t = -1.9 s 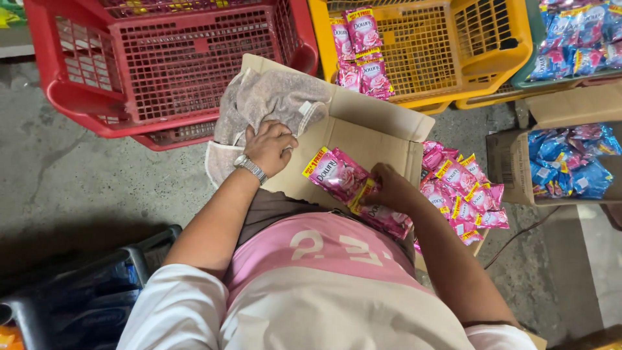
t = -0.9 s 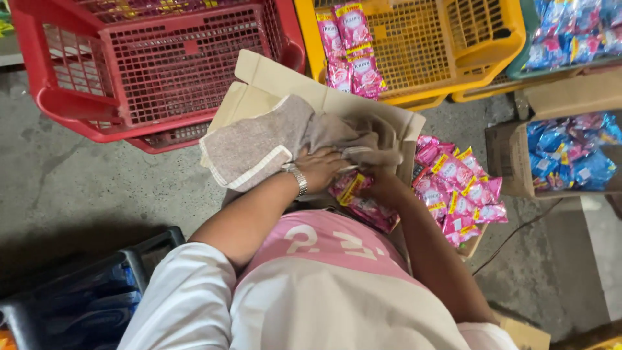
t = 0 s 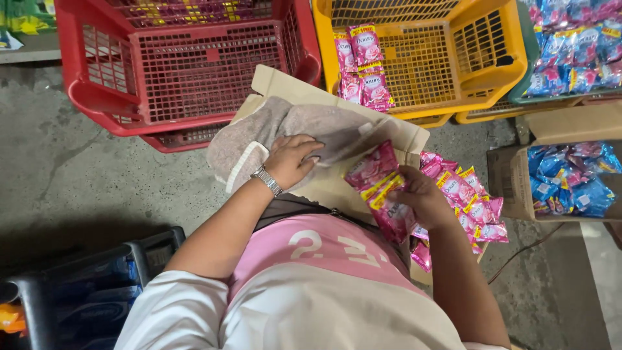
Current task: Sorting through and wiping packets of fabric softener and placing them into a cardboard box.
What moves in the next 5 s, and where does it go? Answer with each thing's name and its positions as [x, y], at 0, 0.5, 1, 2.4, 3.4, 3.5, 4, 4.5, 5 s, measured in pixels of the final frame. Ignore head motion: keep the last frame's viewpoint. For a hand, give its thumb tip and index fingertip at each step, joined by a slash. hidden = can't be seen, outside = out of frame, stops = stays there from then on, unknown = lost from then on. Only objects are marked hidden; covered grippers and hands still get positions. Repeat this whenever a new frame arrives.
strip of pink Downy packets: [382, 190] [390, 216] [406, 183] [370, 173] [369, 202] [365, 204] [351, 171] [377, 212] [376, 209]
left hand: [312, 162]/[322, 146] [330, 168]/[338, 161] [340, 177]/[356, 162] [366, 155]/[352, 106] [347, 195]/[369, 197] [345, 197]/[365, 200] [333, 156]/[330, 121] [336, 200]/[339, 149] [346, 210]/[359, 171]
right hand: [385, 199]/[390, 172] [415, 222]/[398, 184] [427, 194]/[433, 158] [369, 198]/[368, 196] [388, 171]/[369, 165] [377, 185]/[374, 175] [363, 212]/[366, 190] [376, 217]/[377, 187] [389, 215]/[385, 186]

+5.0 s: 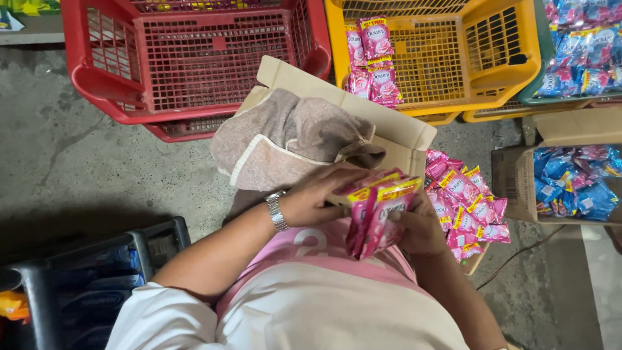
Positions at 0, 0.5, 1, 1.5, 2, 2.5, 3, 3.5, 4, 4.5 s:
gray-brown towel: [290, 139] [290, 139] [290, 139] [290, 139] [290, 139] [306, 119] [306, 105] [306, 105] [305, 112] [317, 109]
strip of pink Downy packets: [381, 212] [367, 210] [356, 195] [351, 183] [362, 172] [409, 152] [395, 76] [357, 108] [356, 99] [364, 93]
left hand: [351, 211]/[365, 173] [355, 202]/[367, 168] [336, 190]/[361, 164] [345, 171]/[339, 137] [354, 164]/[345, 131] [348, 163]/[353, 153] [341, 179]/[351, 167] [337, 174]/[348, 163] [336, 178]/[349, 165] [341, 174]/[350, 164]
right hand: [393, 218]/[390, 188] [377, 217]/[380, 191] [364, 191]/[370, 175] [339, 191]/[360, 168] [342, 196]/[356, 176] [402, 175]/[410, 167] [392, 99]/[393, 87] [356, 122]/[358, 118] [355, 98]/[348, 95] [362, 78]/[365, 76]

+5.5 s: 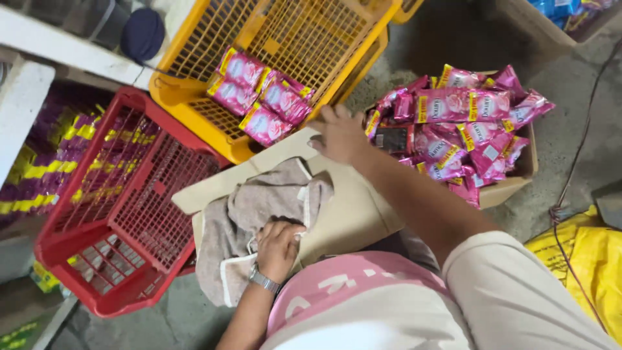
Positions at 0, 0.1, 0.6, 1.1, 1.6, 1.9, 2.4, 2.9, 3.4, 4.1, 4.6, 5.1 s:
gray-brown towel: [258, 216] [258, 213] [258, 207] [255, 208] [253, 210] [249, 208] [249, 209] [250, 210] [247, 214] [248, 209] [257, 212] [259, 230]
strip of pink Downy packets: [491, 128] [491, 128] [491, 128] [491, 128] [491, 128] [491, 128] [491, 128] [478, 123] [486, 135] [590, 154] [428, 222] [163, 333]
pink Downy packet: [437, 149] [437, 149] [437, 149] [427, 145] [421, 157] [430, 152] [415, 154] [415, 154] [415, 154] [415, 154] hidden hidden
left hand: [298, 238]/[304, 230] [297, 235]/[304, 227] [298, 228]/[304, 218] [295, 230]/[300, 221] [295, 230]/[300, 221] [293, 229]/[298, 219] [293, 229]/[298, 220] [292, 230]/[296, 221] [292, 231]/[296, 222] [295, 225]/[298, 213] [307, 218]/[310, 204] [304, 224]/[311, 214]
right hand: [314, 145]/[310, 128] [318, 151]/[308, 129] [415, 162]/[420, 154] [430, 165]/[442, 150] [429, 169]/[431, 168] [439, 159]/[442, 161] [461, 149]/[468, 150] [460, 143]/[462, 147] [472, 171]/[466, 170] outside unknown

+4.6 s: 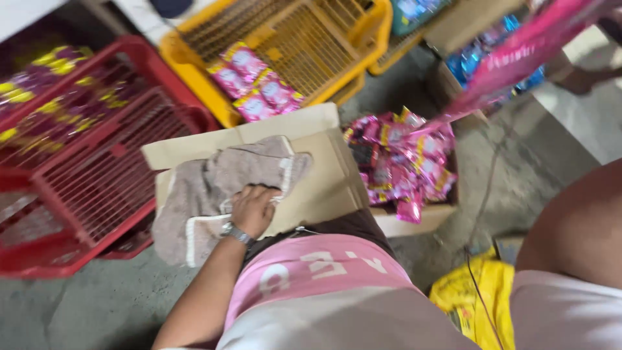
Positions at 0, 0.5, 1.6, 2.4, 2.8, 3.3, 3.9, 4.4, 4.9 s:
gray-brown towel: [224, 190] [220, 206] [153, 184] [258, 172] [280, 167] [253, 176] [240, 177] [242, 181] [243, 191]
strip of pink Downy packets: [429, 148] [271, 128] [292, 137] [246, 138] [246, 129] [216, 131] [303, 181] [315, 169] [295, 168]
left hand: [273, 205]/[280, 193] [271, 208]/[280, 200] [85, 182]/[84, 173] [310, 154]/[319, 151] [340, 190]/[347, 175] [327, 180]/[331, 171] [283, 176]/[288, 165] [280, 185]/[284, 176] [257, 175]/[256, 161]

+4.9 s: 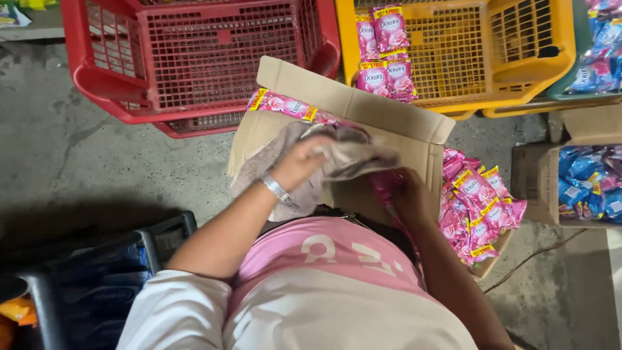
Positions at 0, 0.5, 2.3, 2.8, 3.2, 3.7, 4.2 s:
gray-brown towel: [306, 163] [314, 163] [299, 135] [297, 136] [282, 131] [278, 130] [283, 124]
strip of pink Downy packets: [374, 175] [300, 127] hidden [595, 176] [400, 194] stops
left hand: [328, 157]/[335, 144] [375, 202]/[379, 197] [332, 160]/[342, 149] [328, 155]/[337, 146] [311, 147]/[319, 136] stops
right hand: [391, 188]/[392, 178] [391, 222]/[391, 219] unknown

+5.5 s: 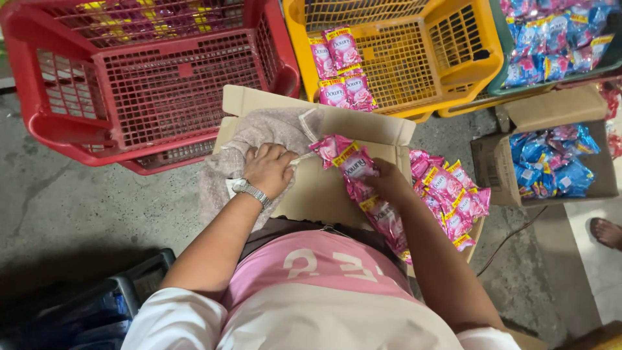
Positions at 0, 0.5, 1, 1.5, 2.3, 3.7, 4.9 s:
gray-brown towel: [255, 156] [255, 157] [250, 158] [251, 159] [252, 157] [246, 172] [246, 172]
strip of pink Downy packets: [364, 185] [323, 204] [333, 221] [384, 192] [370, 186] [332, 173] [368, 162]
left hand: [291, 171]/[294, 159] [300, 181]/[304, 154] [298, 178]/[301, 161] [295, 175]/[300, 159] [295, 178]/[299, 161] [299, 156]/[302, 133] [347, 168]/[356, 165]
right hand: [361, 185]/[364, 175] [336, 216]/[327, 204] [366, 229]/[342, 217] [409, 201]/[400, 198] [390, 197]/[386, 191] [377, 224]/[371, 217] [386, 163]/[397, 163]

